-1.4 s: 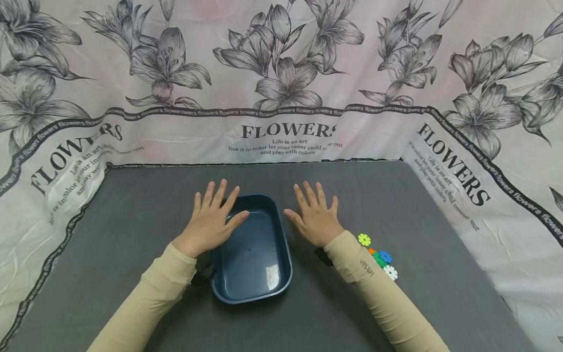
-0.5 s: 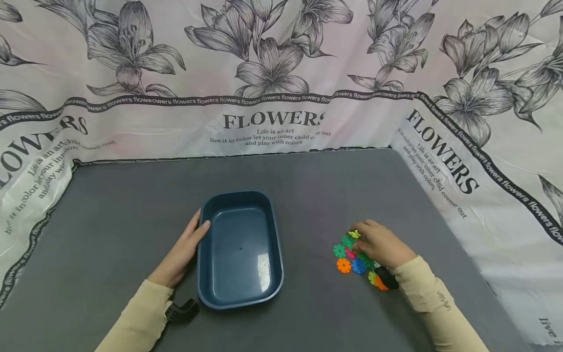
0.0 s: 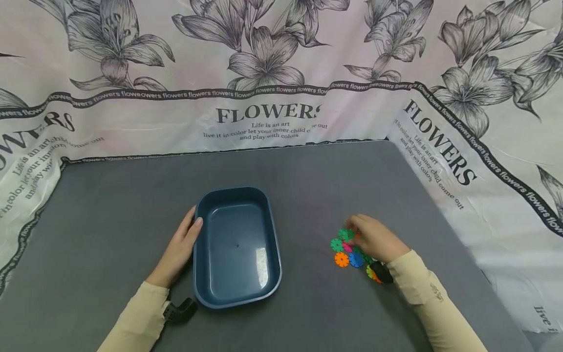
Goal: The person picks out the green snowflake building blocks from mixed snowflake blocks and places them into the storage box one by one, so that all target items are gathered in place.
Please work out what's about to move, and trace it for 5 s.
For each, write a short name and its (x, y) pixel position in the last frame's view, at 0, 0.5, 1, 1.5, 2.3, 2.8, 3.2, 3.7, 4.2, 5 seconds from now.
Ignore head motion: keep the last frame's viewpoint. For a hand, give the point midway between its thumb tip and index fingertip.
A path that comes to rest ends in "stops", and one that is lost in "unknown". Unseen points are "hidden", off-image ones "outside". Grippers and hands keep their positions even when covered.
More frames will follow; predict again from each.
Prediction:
green snowflake block: (345, 236) (300, 223) (228, 276) (226, 287) stops
green snowflake block: hidden hidden (356, 248) (356, 248) (356, 248) (356, 248) (358, 243) (354, 236) (319, 212) (224, 259)
right hand: (350, 235) (303, 220) (229, 266) (228, 277) (319, 246) (367, 251) (358, 244) (357, 239) (325, 210) (231, 253)

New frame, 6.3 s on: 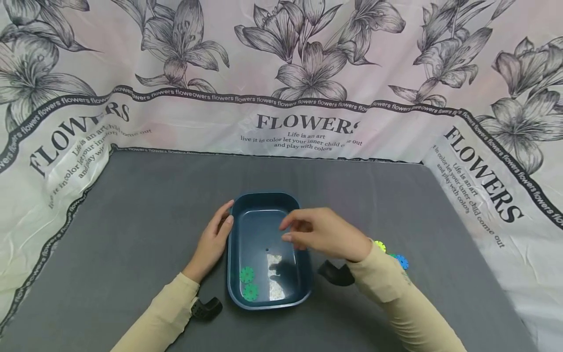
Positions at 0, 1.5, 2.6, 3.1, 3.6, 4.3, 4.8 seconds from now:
green snowflake block: hidden (362, 263) (311, 237) (254, 250) (247, 258) stops
right hand: (287, 237) (362, 264) (319, 232) (263, 242) (255, 249) (289, 241) (373, 265)

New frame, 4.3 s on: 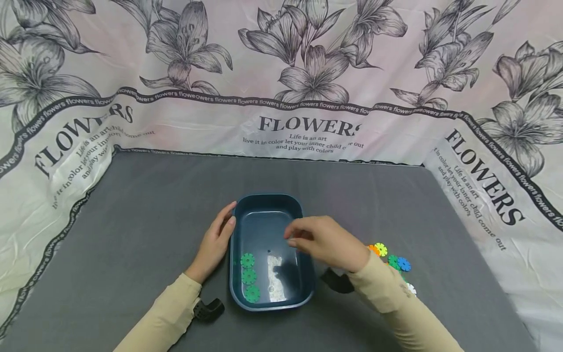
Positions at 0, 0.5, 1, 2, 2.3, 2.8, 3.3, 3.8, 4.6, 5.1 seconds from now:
green snowflake block: hidden hidden (393, 265) (378, 256) (378, 258) (377, 262) (344, 233) (261, 231) (245, 244) (249, 245)
right hand: (292, 242) (375, 267) (387, 268) (370, 251) (374, 254) (381, 259) (349, 227) (268, 225) (251, 236) (291, 226)

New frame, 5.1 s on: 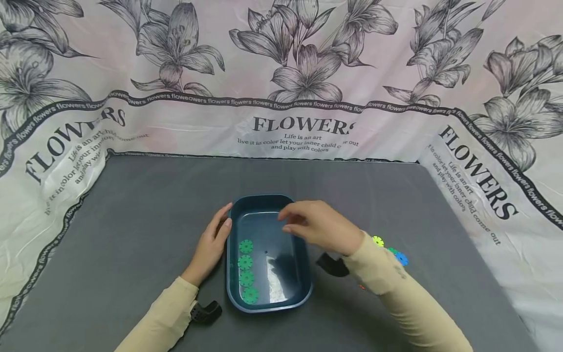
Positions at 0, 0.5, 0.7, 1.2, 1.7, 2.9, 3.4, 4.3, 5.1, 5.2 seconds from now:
green snowflake block: (397, 280) (397, 280) (397, 280) (400, 277) (395, 274) (354, 244) (275, 223) (243, 233) stops
right hand: (286, 226) (382, 271) (393, 283) (395, 278) (392, 272) (357, 238) (281, 217) (248, 225) (276, 220) (301, 225)

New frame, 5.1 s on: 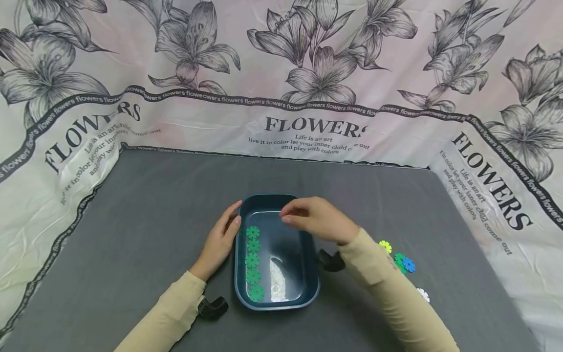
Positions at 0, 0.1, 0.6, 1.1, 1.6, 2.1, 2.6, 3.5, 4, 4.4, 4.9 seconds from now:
green snowflake block: hidden hidden hidden (398, 279) (396, 275) (377, 261) (329, 235) (275, 279) (273, 287) (273, 293) (274, 292)
right hand: (286, 220) (311, 226) (379, 269) (394, 281) (392, 275) (381, 257) (333, 231) (279, 269) (279, 279) (278, 275) (364, 257)

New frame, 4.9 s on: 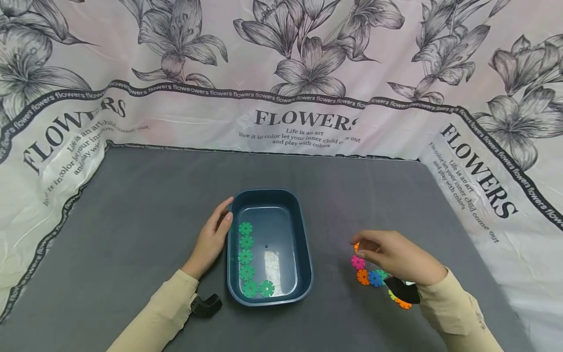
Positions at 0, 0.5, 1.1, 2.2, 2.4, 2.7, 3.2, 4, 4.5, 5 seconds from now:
green snowflake block: (383, 276) (383, 276) (383, 278) (282, 236) (268, 247) (265, 263) (260, 268) stops
right hand: (355, 250) (383, 275) (388, 275) (288, 232) (276, 242) (272, 256) (269, 261) (355, 250) (404, 250) (394, 250)

